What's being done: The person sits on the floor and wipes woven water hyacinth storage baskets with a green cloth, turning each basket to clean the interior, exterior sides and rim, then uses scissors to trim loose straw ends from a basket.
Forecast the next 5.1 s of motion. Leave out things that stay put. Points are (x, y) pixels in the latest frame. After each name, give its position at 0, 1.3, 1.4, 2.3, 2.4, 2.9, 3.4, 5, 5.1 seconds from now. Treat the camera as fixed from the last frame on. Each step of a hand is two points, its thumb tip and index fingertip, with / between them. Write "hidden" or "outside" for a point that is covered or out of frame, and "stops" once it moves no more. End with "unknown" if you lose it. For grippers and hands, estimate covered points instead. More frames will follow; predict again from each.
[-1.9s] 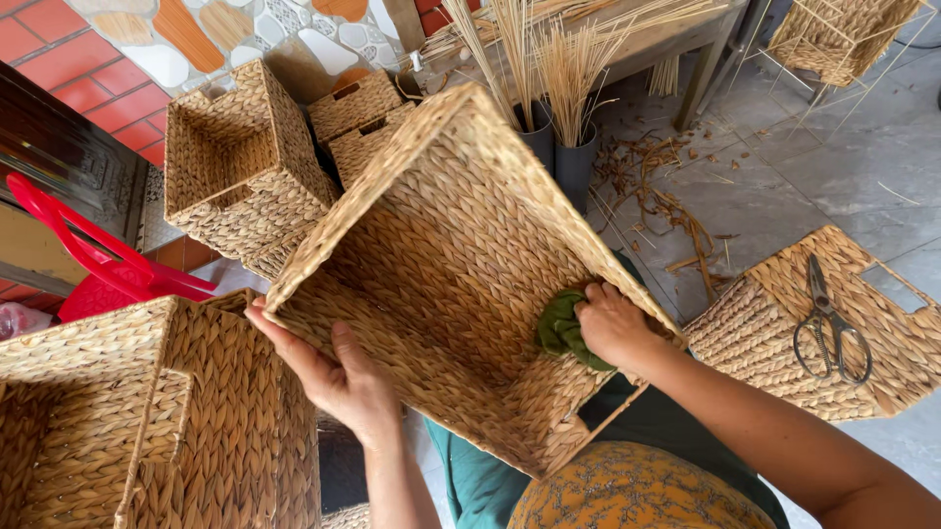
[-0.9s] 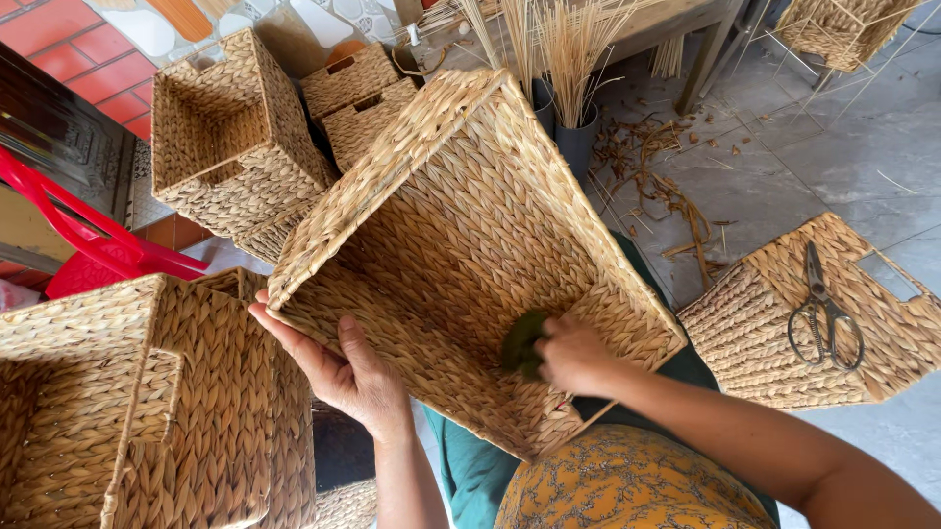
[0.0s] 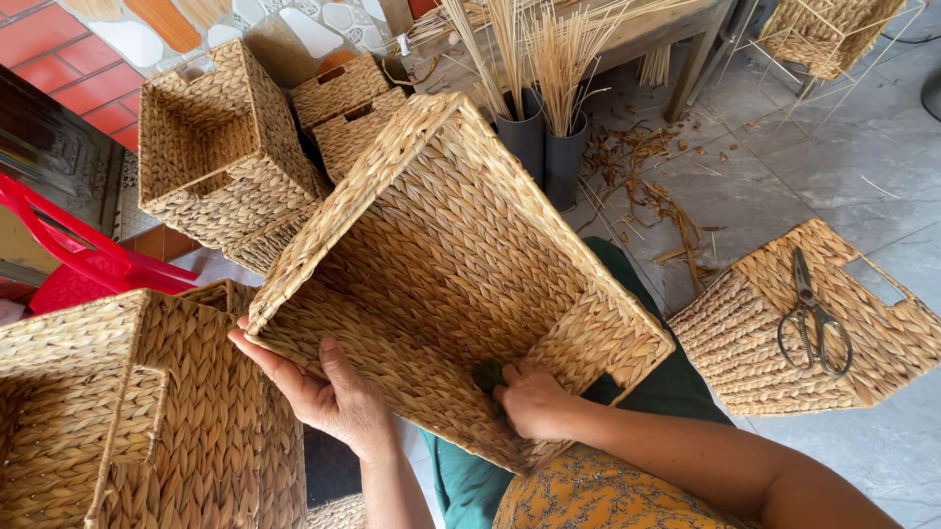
green cloth: (493, 382) (725, 317) (690, 328) (669, 330) (670, 326) (696, 318) (625, 276) (269, 186) (286, 201)
large woven basket: (456, 287) (454, 282) (451, 280) (491, 262) (487, 256) (476, 247) (439, 197) (353, 112) (353, 112)
left hand: (328, 338)/(229, 337) (315, 286)/(265, 266) (321, 283)/(269, 260) (419, 301)/(387, 279) (418, 297)/(384, 274) (391, 281)/(368, 264) (307, 261)/(310, 248) (352, 262)/(355, 255) (354, 262)/(356, 255)
right hand: (522, 412)/(510, 395) (734, 288)/(733, 263) (683, 312)/(682, 281) (644, 356)/(649, 291) (647, 355)/(653, 292) (667, 314)/(687, 286) (606, 235)/(602, 243) (272, 196)/(231, 139) (281, 196)/(237, 148)

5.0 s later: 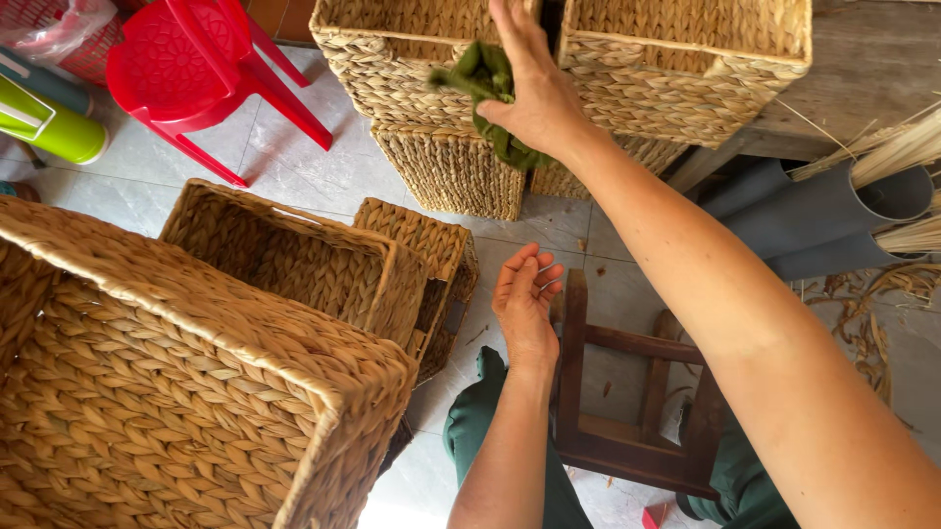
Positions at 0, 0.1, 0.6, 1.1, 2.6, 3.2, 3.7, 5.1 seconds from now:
green cloth: (493, 100) (495, 124) (507, 74) hidden outside outside outside outside
small woven basket: (423, 56) (423, 56) (428, 49) hidden outside outside outside outside
left hand: (529, 261)/(534, 248) (531, 261)/(535, 249) (525, 262)/(531, 250) (509, 249)/(517, 229) outside (729, 515)/(666, 509) (724, 493)/(671, 499) (709, 485)/(660, 490)
right hand: (485, 110)/(494, 2) (490, 112)/(482, 12) (510, 3)/outside unknown

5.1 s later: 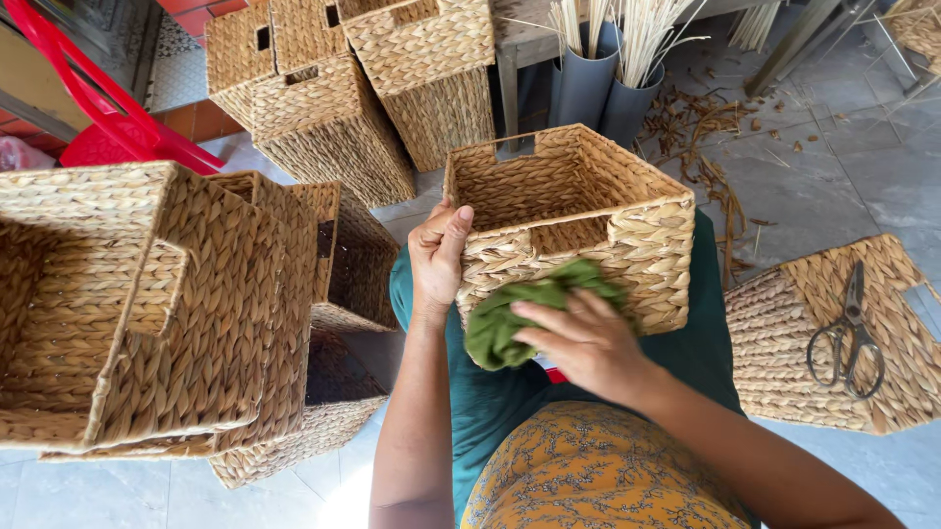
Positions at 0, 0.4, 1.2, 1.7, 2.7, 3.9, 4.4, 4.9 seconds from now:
green cloth: (541, 309) (655, 293) (664, 287) (527, 312) (546, 310) (545, 308) (541, 306) (655, 284)
left hand: (467, 209)/(461, 241) (468, 207)/(466, 238) (466, 214)/(472, 238) (454, 207)/(466, 229) (725, 386)/(767, 362) unknown
right hand: (543, 345)/(528, 332) (620, 323)/(620, 296) (666, 309)/(664, 299) (486, 355)/(475, 339) (515, 354)/(505, 342) (527, 350)/(516, 340) (526, 358)/(513, 339) (633, 304)/(626, 296)

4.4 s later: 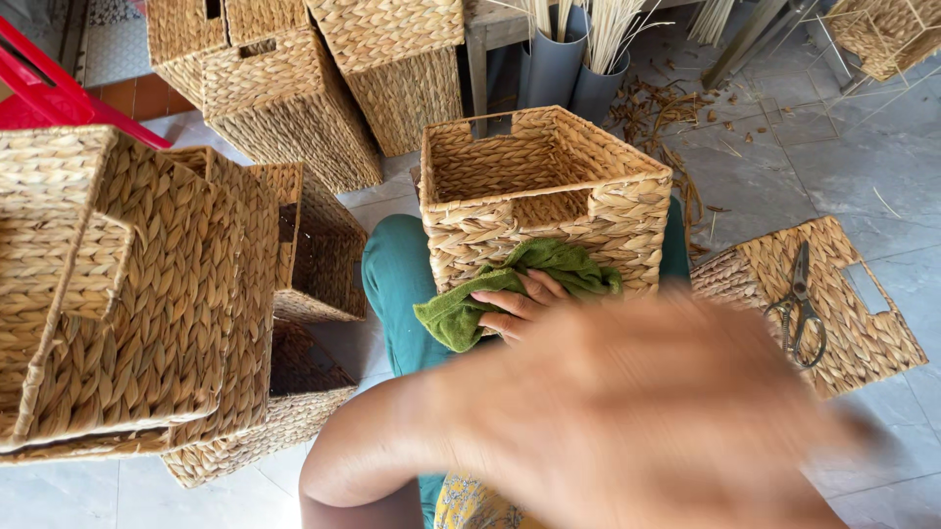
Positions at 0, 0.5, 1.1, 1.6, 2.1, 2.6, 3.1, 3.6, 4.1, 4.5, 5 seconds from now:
green cloth: (515, 287) (624, 263) (495, 284) (619, 229) (511, 280) (622, 243) (549, 298) (596, 296) (602, 258) (583, 256) (590, 246)
left hand: (740, 403)/(817, 393) (500, 190)/(475, 209) (492, 197)/(474, 216) (505, 197)/(485, 212) (491, 194)/(475, 211) (490, 180)/(475, 199) (479, 180)/(478, 180) (470, 167)/(475, 167) (463, 165)/(474, 167) (450, 164)/(463, 169) (452, 169)/(462, 171)
right hand: (500, 338)/(487, 320) (604, 283)/(597, 275) (442, 329)/(429, 307) (600, 263)/(608, 241) (474, 314)/(463, 302) (555, 284)/(565, 263) (532, 332)/(523, 327) (510, 348)/(527, 310) (559, 270)/(564, 263) (495, 298)/(507, 276) (546, 262)/(552, 259)

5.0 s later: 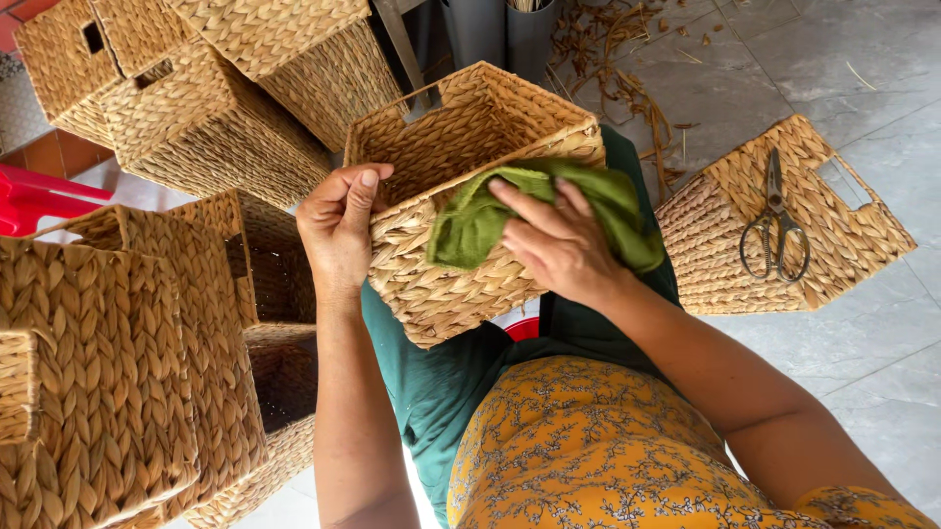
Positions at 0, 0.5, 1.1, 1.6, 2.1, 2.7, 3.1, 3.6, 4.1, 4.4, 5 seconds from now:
green cloth: (544, 213) (544, 224) (564, 230) (630, 189) (631, 203) (592, 272) (590, 286) (647, 312) (534, 295) (554, 290) (608, 337)
left hand: (371, 172)/(385, 170) (359, 169)/(375, 167) (366, 170)/(384, 167) (372, 203)/(372, 194) (597, 294)/(585, 245) (589, 324)/(574, 299) (502, 334)/(495, 323) (510, 316)/(491, 293) (526, 292)/(525, 270) (513, 310)/(525, 289) (573, 379)/(553, 286)
right hand: (502, 241)/(508, 237) (473, 283)/(479, 255) (549, 256)/(548, 258) (650, 172)/(653, 153) (714, 171)/(665, 147) (618, 306)/(606, 254) (713, 243)/(697, 218) (767, 224)/(755, 215) (620, 301)/(586, 285) (634, 303)/(582, 276) (640, 322)/(614, 277)

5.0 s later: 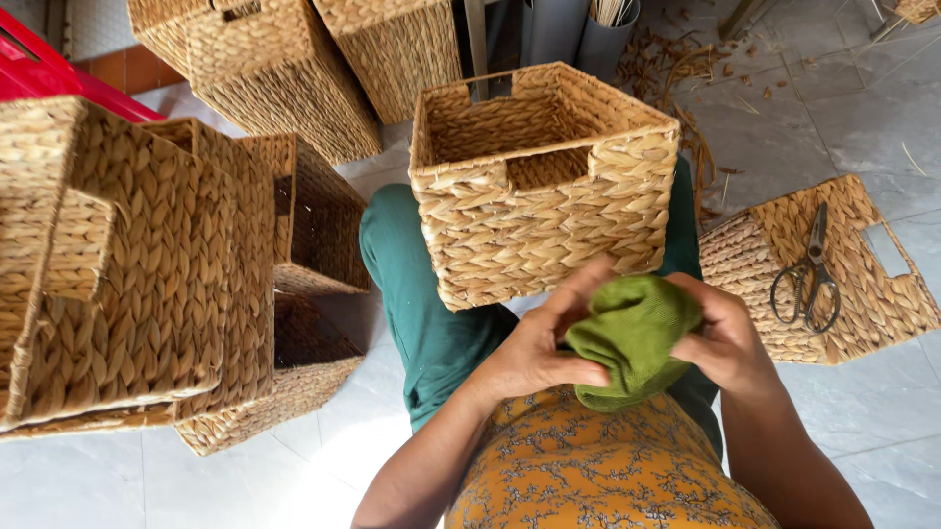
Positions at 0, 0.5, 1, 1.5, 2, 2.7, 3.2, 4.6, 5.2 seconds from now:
green cloth: (635, 338) (630, 289) (614, 223) (484, 264) (618, 243) (648, 223) (471, 250) (639, 226) (480, 285)
left hand: (599, 365)/(593, 277) (644, 344)/(625, 299) (447, 144)/(459, 146) (426, 152)/(444, 164) (440, 155)/(454, 165) (445, 155)/(461, 161) (424, 153)/(447, 160) (424, 155)/(448, 164) (416, 156)/(441, 164)
right hand: (665, 333)/(649, 285) (646, 300)/(632, 234) (574, 246)/(610, 189) (474, 301)/(449, 259) (580, 279)/(581, 234) (632, 240)/(638, 206) (466, 289)/(433, 257) (609, 258)/(618, 220) (485, 316)/(443, 302)

